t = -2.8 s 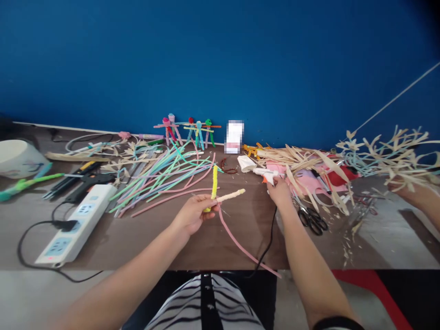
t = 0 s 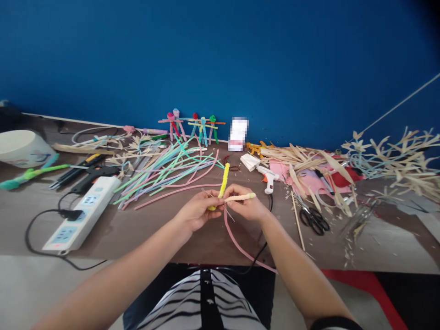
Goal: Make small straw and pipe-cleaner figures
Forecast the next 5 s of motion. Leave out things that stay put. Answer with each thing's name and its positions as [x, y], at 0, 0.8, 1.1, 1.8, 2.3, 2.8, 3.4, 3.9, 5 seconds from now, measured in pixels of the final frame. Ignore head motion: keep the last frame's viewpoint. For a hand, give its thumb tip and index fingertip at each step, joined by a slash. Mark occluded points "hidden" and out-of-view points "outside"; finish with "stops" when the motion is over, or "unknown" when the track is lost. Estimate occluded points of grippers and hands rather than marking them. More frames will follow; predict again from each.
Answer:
yellow, cream and pink pipe-cleaner figure: [222, 197] [222, 198] [222, 197] [223, 196] [222, 195] [219, 194] [219, 195] [221, 200] [213, 190]
left hand: [225, 201]/[223, 199] [227, 202]/[224, 196] [225, 201]/[223, 196] [228, 199]/[222, 194] [224, 199]/[222, 197] [221, 196]/[217, 196] [220, 199]/[219, 199] [221, 205]/[220, 202] [218, 191]/[213, 191]
right hand: [229, 203]/[225, 201] [229, 203]/[226, 203] [229, 202]/[226, 203] [228, 201]/[227, 201] [227, 199]/[227, 195] [226, 205]/[222, 204] [225, 203]/[223, 201] [222, 203]/[225, 201] [221, 203]/[215, 197]

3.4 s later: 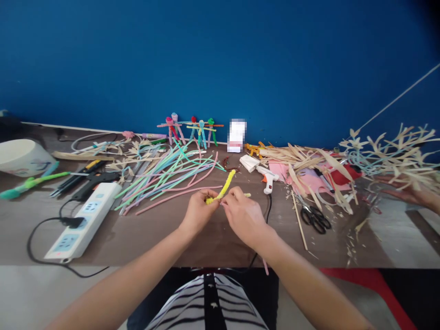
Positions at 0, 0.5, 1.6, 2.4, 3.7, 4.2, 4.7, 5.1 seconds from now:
left hand: [221, 201]/[220, 201] [222, 207]/[220, 204] [218, 194]/[214, 193] [217, 205]/[218, 202] [217, 197]/[213, 196] [218, 203]/[219, 192] [220, 202]/[222, 199] [221, 206]/[222, 206]
right hand: [226, 205]/[224, 203] [223, 205]/[226, 203] [222, 205]/[216, 199] [220, 201]/[220, 204] [219, 207]/[214, 201] [222, 204]/[217, 202] [220, 209]/[218, 212] [227, 204]/[226, 206]

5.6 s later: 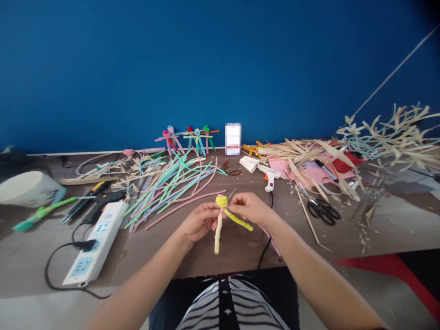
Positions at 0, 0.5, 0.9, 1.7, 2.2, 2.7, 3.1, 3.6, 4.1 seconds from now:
yellow, cream and pink pipe-cleaner figure: [223, 210] [225, 204] [225, 205] [224, 207] [225, 207] [228, 208] [228, 211] [221, 202] [216, 201]
left hand: [222, 211]/[225, 212] [224, 214]/[229, 205] [227, 208]/[230, 206] [224, 206]/[227, 210] [224, 204]/[226, 210] [226, 208]/[230, 209] [228, 211]/[230, 214] [223, 202]/[224, 205] [217, 195]/[216, 197]
right hand: [228, 208]/[232, 211] [227, 204]/[232, 209] [227, 207]/[232, 211] [227, 207]/[230, 206] [225, 207]/[227, 206] [229, 207]/[230, 207] [230, 209]/[231, 211] [232, 204]/[233, 201] [225, 211]/[225, 215]

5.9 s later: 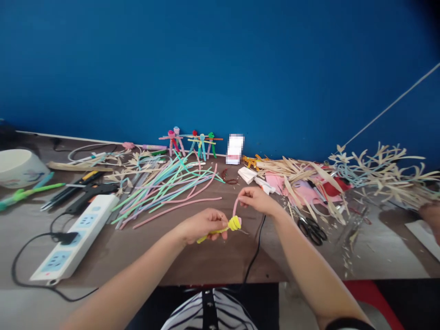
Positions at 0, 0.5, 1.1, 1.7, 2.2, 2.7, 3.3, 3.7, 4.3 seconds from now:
yellow, cream and pink pipe-cleaner figure: [230, 225] [233, 228] [234, 229] [234, 229] [225, 217] [229, 221] [227, 221] [233, 204] [234, 219]
left hand: [230, 225]/[227, 231] [228, 230]/[230, 235] [232, 228]/[234, 231] [230, 229]/[230, 233] [222, 218]/[222, 223] [226, 222]/[225, 227] [221, 213]/[223, 210] [230, 211]/[236, 216] [233, 209]/[234, 215]
right hand: [238, 198]/[239, 201] [221, 210]/[223, 213] [222, 207]/[220, 211] [217, 201]/[218, 203] [230, 199]/[223, 200] [236, 210]/[221, 202] [229, 209]/[229, 210] [242, 195]/[242, 196] [243, 209]/[241, 212]

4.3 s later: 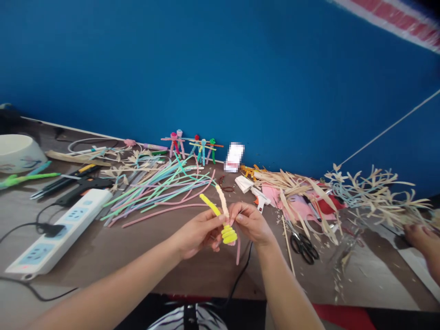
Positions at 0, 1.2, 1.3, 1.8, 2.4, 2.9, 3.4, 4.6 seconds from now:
yellow, cream and pink pipe-cleaner figure: [226, 226] [221, 235] [221, 237] [218, 240] [219, 238] [219, 231] [222, 232] [218, 236]
left hand: [227, 216]/[227, 222] [224, 231]/[221, 227] [224, 235]/[221, 230] [222, 236]/[219, 233] [221, 233]/[219, 231] [223, 226]/[221, 224] [225, 232]/[224, 233] [223, 236]/[222, 235]
right hand: [237, 217]/[234, 220] [228, 225]/[228, 225] [225, 229]/[227, 229] [230, 237]/[225, 238] [233, 239]/[224, 239] [236, 237]/[225, 234] [238, 231]/[234, 234] [234, 231]/[233, 235]

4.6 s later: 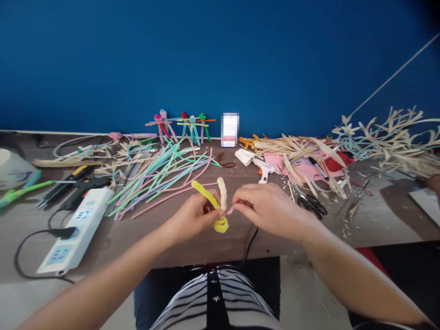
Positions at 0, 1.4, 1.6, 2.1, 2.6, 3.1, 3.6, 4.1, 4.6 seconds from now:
yellow, cream and pink pipe-cleaner figure: [221, 213] [211, 202] [213, 207] [211, 203] [212, 203] [212, 205] [216, 211] [218, 207] [221, 215]
left hand: [226, 212]/[226, 211] [216, 198]/[215, 198] [219, 204]/[218, 206] [217, 201]/[216, 202] [218, 202]/[217, 203] [218, 203]/[218, 204] [223, 211]/[221, 207] [229, 205]/[224, 207] [232, 216]/[229, 217]
right hand: [237, 206]/[236, 210] [228, 209]/[228, 218] [231, 214]/[230, 220] [230, 217]/[233, 227] [230, 216]/[233, 226] [230, 215]/[233, 228] [235, 201]/[226, 202] [234, 209]/[230, 213] [235, 201]/[235, 207]

